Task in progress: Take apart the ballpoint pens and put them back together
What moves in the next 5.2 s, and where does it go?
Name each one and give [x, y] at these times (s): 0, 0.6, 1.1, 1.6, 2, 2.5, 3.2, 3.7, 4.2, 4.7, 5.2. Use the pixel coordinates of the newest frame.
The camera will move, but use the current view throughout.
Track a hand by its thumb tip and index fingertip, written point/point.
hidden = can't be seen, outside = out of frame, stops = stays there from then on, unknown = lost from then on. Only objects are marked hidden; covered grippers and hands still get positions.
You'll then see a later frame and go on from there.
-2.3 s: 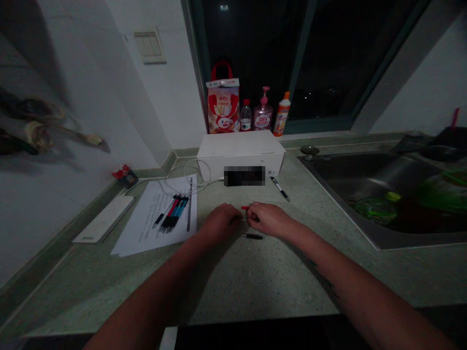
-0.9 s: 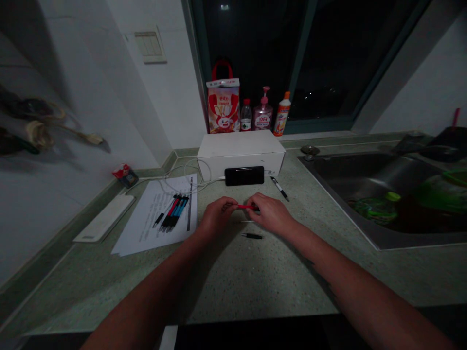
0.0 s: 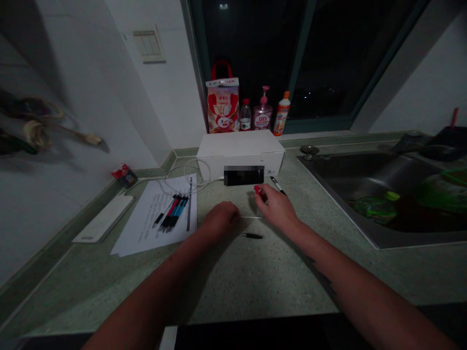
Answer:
red ballpoint pen barrel: [260, 193] [255, 195] [247, 205] [260, 193] [254, 194] [251, 199] [244, 205] stops
thin white pen refill: [250, 218] [243, 197] [239, 206] [254, 179] [247, 190] [245, 197] hidden hidden hidden hidden hidden
black pen grip section: [253, 236] [253, 236] [253, 236] [255, 236] [247, 220] [230, 199] [233, 208] stops
left hand: [235, 216]/[238, 219] [230, 202]/[236, 201] [236, 208]/[239, 199] [252, 238]/[252, 229] [242, 221]/[246, 219] [227, 202]/[235, 196] [232, 208]/[240, 207] [235, 212]/[238, 210] stops
right hand: [257, 196]/[255, 191] [255, 197]/[250, 195] [250, 206]/[243, 205] [258, 196]/[253, 182] [261, 198]/[250, 190] [261, 203]/[247, 197] [253, 208]/[241, 205] [245, 210]/[241, 209] [244, 210]/[243, 210] stops

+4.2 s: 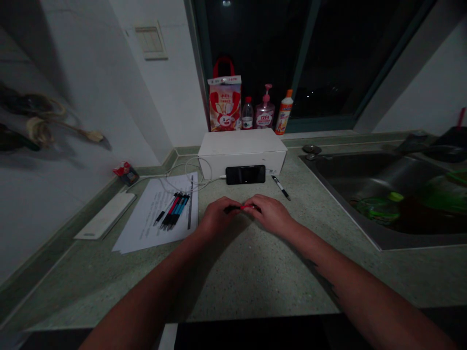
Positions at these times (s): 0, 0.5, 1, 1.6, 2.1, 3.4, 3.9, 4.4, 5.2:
red ballpoint pen barrel: [248, 206] [246, 208] [246, 207] [248, 203] [249, 204] [250, 196] [254, 201] [253, 202] [285, 180]
black pen grip section: [232, 208] [231, 208] [232, 208] [239, 203] [239, 203] [238, 200] [251, 216] [250, 217] hidden
left hand: [237, 211]/[241, 209] [238, 209]/[240, 208] [237, 210]/[240, 208] [237, 204]/[236, 204] [236, 203]/[234, 203] [236, 204]/[232, 203] [250, 228]/[249, 228] [249, 229]/[249, 229] [243, 216]/[245, 213]
right hand: [245, 210]/[244, 209] [245, 207]/[243, 211] [245, 208]/[243, 212] [248, 202]/[248, 208] [249, 202]/[247, 207] [253, 194]/[255, 191] [252, 193]/[255, 182] [251, 194]/[253, 183] [289, 183]/[287, 180]

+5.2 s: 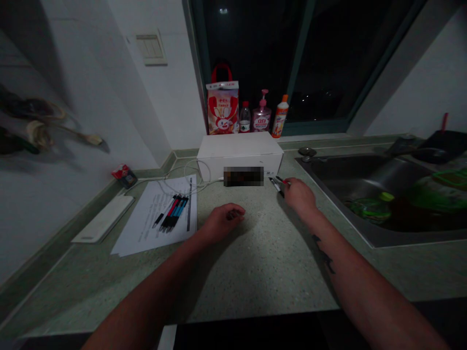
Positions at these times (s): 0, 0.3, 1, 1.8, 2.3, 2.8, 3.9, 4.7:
blue ballpoint pen barrel: [182, 207] [182, 207] [209, 207] [241, 206] [243, 202] [245, 203] [249, 204] [251, 192]
black pen grip section: hidden hidden hidden [228, 209] [232, 206] [234, 206] [236, 206] [241, 223]
left hand: [242, 218]/[244, 215] [235, 212]/[238, 210] [179, 206]/[178, 205] [232, 210]/[235, 208] [230, 204]/[234, 214] [233, 207]/[236, 213] [232, 204]/[233, 214] [239, 216]/[239, 212]
right hand: [286, 184]/[284, 182] [283, 188]/[284, 183] [273, 190]/[273, 184] [249, 202]/[253, 213] [253, 198]/[251, 201] [248, 205]/[248, 205] [252, 206]/[249, 205] [253, 193]/[248, 192]

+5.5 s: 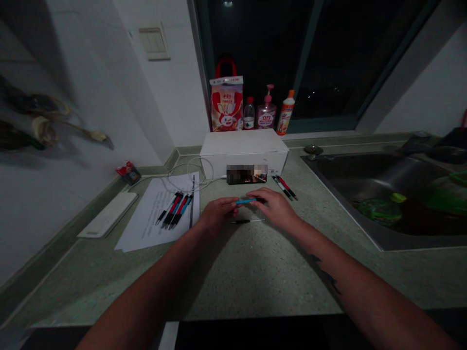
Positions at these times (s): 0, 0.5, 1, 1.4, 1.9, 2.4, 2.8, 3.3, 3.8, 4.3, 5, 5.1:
blue ballpoint pen barrel: [246, 201] [257, 185] [251, 203] [248, 205] stops
black pen grip section: [243, 222] [243, 222] [243, 222] [243, 222] [242, 222] [233, 208] [232, 207] [231, 207] [226, 205] [234, 211] [246, 204] [247, 204]
thin white pen refill: [257, 220] [257, 220] [257, 220] [257, 220] [254, 221] [247, 207] [246, 207] [246, 207] [244, 216] stops
left hand: [239, 205]/[239, 201] [233, 205]/[234, 198] [232, 211]/[241, 204] [233, 208]/[236, 209] [246, 226]/[248, 222] [235, 212]/[240, 210] [235, 209]/[237, 208] [234, 209]/[235, 208] [227, 206]/[228, 206] [244, 213]/[246, 201] [238, 207]/[237, 218] [238, 206]/[238, 218]
right hand: [251, 203]/[246, 198] [257, 192]/[255, 192] [257, 205]/[254, 202] [256, 206]/[253, 205] [251, 208]/[249, 212] [253, 208]/[250, 209] [253, 207]/[251, 209] [254, 207]/[252, 210] [255, 215]/[252, 216] [247, 214]/[241, 210] [250, 204]/[246, 205] [250, 206]/[247, 204]

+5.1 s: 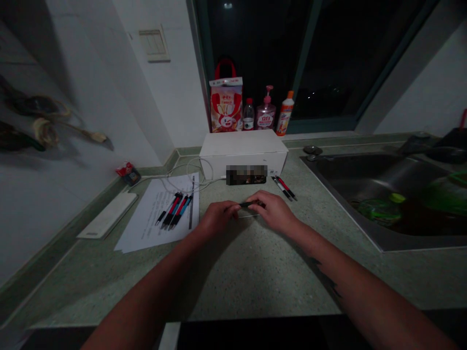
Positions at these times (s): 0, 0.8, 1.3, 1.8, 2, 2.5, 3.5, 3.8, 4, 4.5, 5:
black pen grip section: [247, 204] [249, 206] [248, 206] [245, 226] [245, 228] [244, 229] [244, 207] stops
left hand: [237, 207]/[237, 219] [240, 210]/[243, 214] [237, 208]/[242, 207] [222, 204]/[224, 203] [219, 208]/[223, 209] [222, 209]/[223, 207] [241, 210]/[242, 209] [241, 208]/[240, 207] stops
right hand: [250, 206]/[246, 204] [246, 210]/[245, 209] [247, 210]/[246, 209] [245, 231]/[243, 226] [243, 227]/[244, 223] [246, 223]/[247, 222] [247, 210]/[247, 210] [247, 210]/[245, 205] stops

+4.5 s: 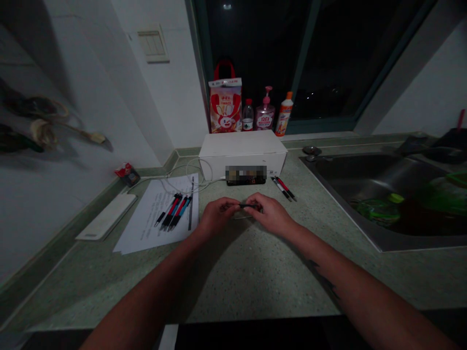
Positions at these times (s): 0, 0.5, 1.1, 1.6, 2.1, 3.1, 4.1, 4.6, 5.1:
black pen grip section: [247, 205] [245, 205] [243, 206] [254, 229] stops
thin white pen refill: [244, 218] [244, 218] [244, 218] [243, 217] [243, 217] [244, 208] [244, 213] [248, 217] [248, 217]
left hand: [238, 207]/[239, 207] [238, 207]/[238, 206] [239, 209]/[240, 208] [241, 226]/[245, 224] [228, 209]/[231, 208] [227, 203]/[230, 202] [234, 211]/[239, 206] [231, 208]/[232, 210] [231, 204]/[235, 204]
right hand: [246, 209]/[246, 207] [246, 209]/[245, 206] [246, 206]/[247, 211] [254, 217]/[252, 217] [256, 216]/[255, 218] [255, 210]/[255, 211] [254, 215]/[253, 217] [255, 209]/[255, 206] [255, 207]/[254, 206]

